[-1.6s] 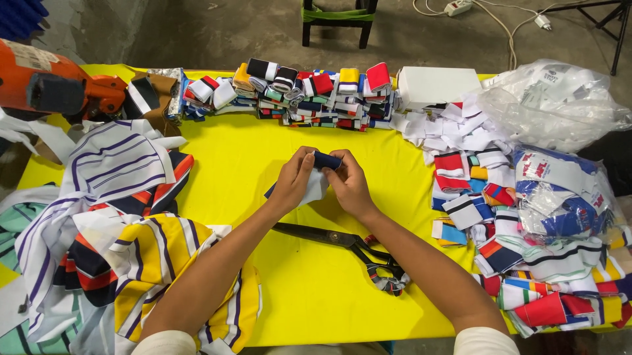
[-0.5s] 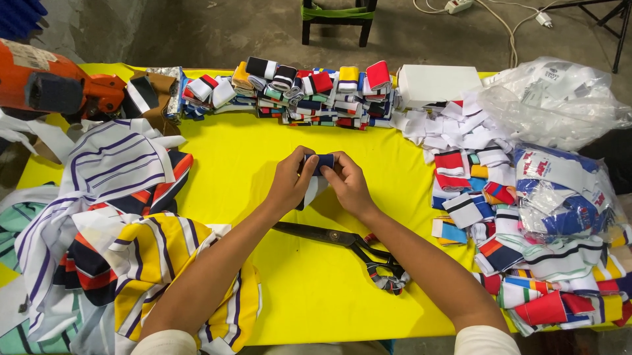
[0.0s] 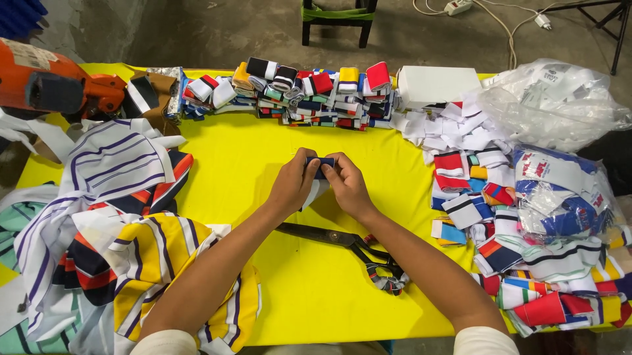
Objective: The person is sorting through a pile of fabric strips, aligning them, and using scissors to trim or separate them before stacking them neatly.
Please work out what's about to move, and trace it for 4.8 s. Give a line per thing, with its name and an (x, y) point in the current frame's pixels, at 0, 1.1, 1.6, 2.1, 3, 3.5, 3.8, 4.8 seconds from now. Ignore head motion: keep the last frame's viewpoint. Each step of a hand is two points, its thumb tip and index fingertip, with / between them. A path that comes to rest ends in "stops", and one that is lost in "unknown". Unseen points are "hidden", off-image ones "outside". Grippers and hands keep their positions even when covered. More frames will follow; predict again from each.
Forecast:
navy and white fabric strip: (318, 176) (307, 170) (265, 157) (284, 146) (349, 162) (323, 176) (322, 179) (324, 171)
left hand: (316, 162)/(319, 160) (302, 147)/(302, 140) (214, 124)/(221, 125) (278, 131)/(277, 126) (310, 209)/(319, 217) (319, 165)/(322, 149) (318, 163)/(318, 157) (315, 168)/(320, 155)
right hand: (328, 166)/(321, 168) (302, 193)/(294, 191) (301, 198)/(300, 208) (317, 173)/(325, 149) (372, 142)/(373, 142) (321, 169)/(319, 165) (321, 168)/(319, 162) (330, 164)/(327, 155)

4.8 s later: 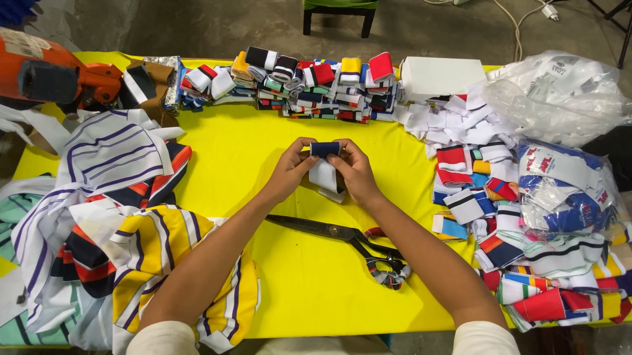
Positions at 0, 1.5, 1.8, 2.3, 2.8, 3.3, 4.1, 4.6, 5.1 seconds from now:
left hand: (316, 161)/(321, 148) (318, 159)/(317, 149) (318, 159)/(319, 152) (320, 162)/(320, 154) (314, 156)/(314, 150) (315, 156)/(316, 150) (317, 157)/(319, 145) (304, 156)/(316, 144) (328, 164)/(320, 132)
right hand: (332, 157)/(328, 149) (332, 157)/(326, 161) (330, 159)/(324, 163) (332, 158)/(326, 160) (324, 162)/(320, 162) (326, 161)/(323, 162) (338, 151)/(334, 145) (349, 151)/(339, 142) (332, 158)/(335, 151)

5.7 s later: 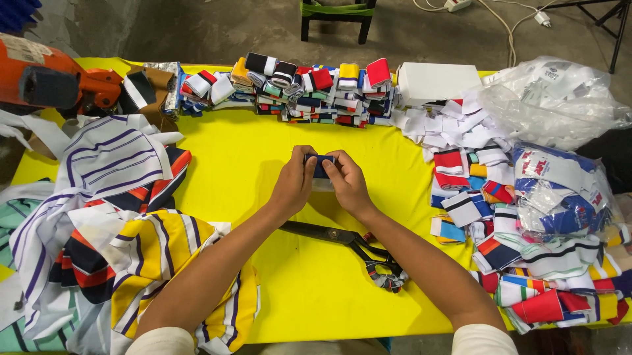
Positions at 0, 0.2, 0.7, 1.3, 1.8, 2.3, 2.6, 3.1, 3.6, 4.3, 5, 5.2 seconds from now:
left hand: (314, 163)/(316, 155) (316, 164)/(317, 157) (315, 161)/(316, 154) (316, 159)/(317, 150) (306, 160)/(320, 149) (314, 160)/(317, 154) (313, 158)/(314, 152) (301, 144)/(318, 152) (313, 161)/(312, 146) (313, 162)/(317, 154) (317, 169)/(315, 161) (317, 165)/(317, 153)
right hand: (327, 161)/(322, 165) (330, 161)/(323, 168) (323, 167)/(319, 164) (323, 161)/(320, 153) (331, 158)/(329, 151) (322, 163)/(320, 159) (317, 168)/(315, 163) (322, 167)/(322, 157) (326, 166)/(319, 152) (321, 166)/(321, 163) stops

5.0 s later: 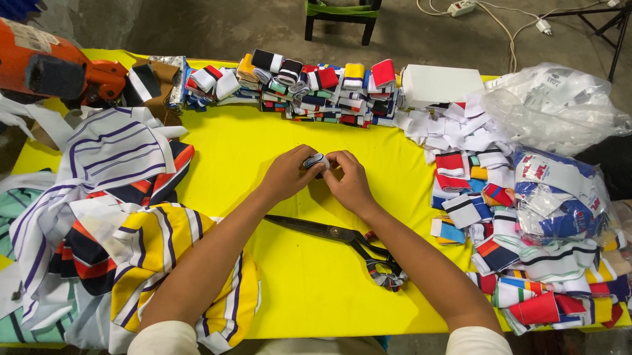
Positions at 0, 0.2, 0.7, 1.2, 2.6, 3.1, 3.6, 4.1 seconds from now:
navy and white fabric strip: (316, 163) (318, 160) (311, 146) (203, 68) hidden hidden (203, 77) (203, 77)
yellow striped fabric piece: (180, 270) (180, 270) (180, 270) (180, 270) (180, 270) (180, 270) (187, 275) (222, 178)
left hand: (320, 167)/(318, 160) (321, 164)/(320, 152) (311, 147)/(311, 142) (211, 60)/(199, 68) (241, 82)/(218, 57) (233, 78)/(207, 41) (212, 259)/(213, 219) (217, 140)/(227, 122)
right hand: (324, 170)/(322, 164) (322, 168)/(321, 163) (324, 164)/(324, 157) (319, 170)/(321, 163) (319, 172)/(321, 164) (318, 173)/(320, 165) (308, 208)/(308, 195) (279, 200)/(280, 150)

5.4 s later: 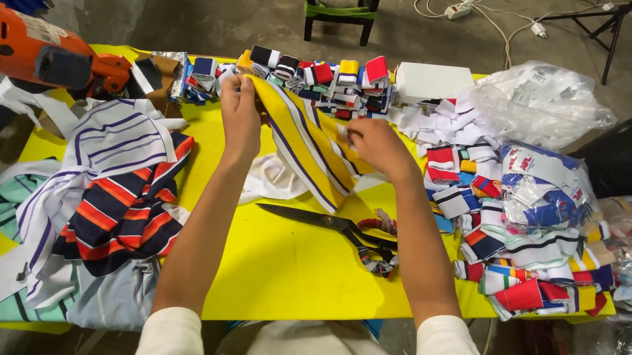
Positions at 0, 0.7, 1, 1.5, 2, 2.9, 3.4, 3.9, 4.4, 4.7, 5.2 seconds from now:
yellow striped fabric piece: (301, 143) (309, 145) (314, 136) (308, 126) (314, 134) (279, 101) (283, 110) (301, 107) (337, 115) (341, 139) (324, 128)
left hand: (245, 82)/(254, 81) (302, 144)/(284, 158) (301, 125)/(298, 134) (263, 81)/(291, 89) (313, 114)/(320, 102) (236, 77)/(217, 43) (147, 67)/(151, 49) (141, 67)/(151, 54) (231, 71)/(249, 90) (287, 124)/(274, 125) (296, 106)/(287, 104)
right hand: (354, 137)/(345, 141) (346, 167)/(344, 164) (362, 145)/(352, 144) (356, 136)/(343, 129) (358, 132)/(346, 123) (350, 134)/(358, 121) (385, 109)/(381, 104) (438, 108)/(435, 104) (468, 102)/(461, 85) (397, 144)/(417, 125) (394, 125)/(383, 119)

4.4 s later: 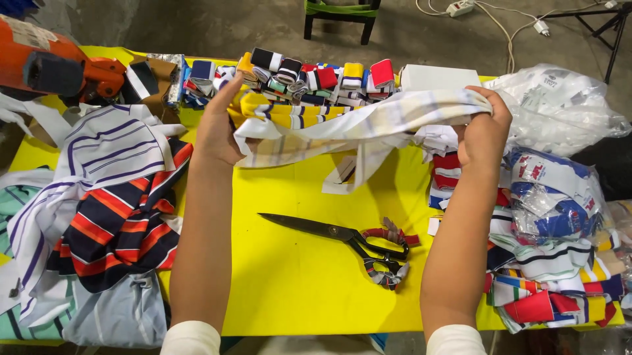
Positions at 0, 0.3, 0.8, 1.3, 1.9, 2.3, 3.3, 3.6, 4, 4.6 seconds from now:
yellow striped fabric piece: (341, 123) (344, 146) (327, 134) (338, 145) (340, 142) (342, 137) (326, 152) stops
left hand: (230, 78)/(248, 96) (288, 130)/(274, 131) (297, 112)/(288, 109) (334, 134)/(324, 137) (286, 110)/(291, 117) (283, 88)/(305, 112) (308, 147)/(297, 147) (299, 155)/(304, 152) stops
right hand: (475, 107)/(468, 90) (402, 151)/(422, 131) (398, 129)/(387, 123) (336, 172)/(348, 148) (383, 162)/(400, 167) (348, 167)/(357, 166) (320, 132)/(320, 128) (330, 87)/(328, 74) (342, 71)/(338, 72) (320, 83)/(318, 76)

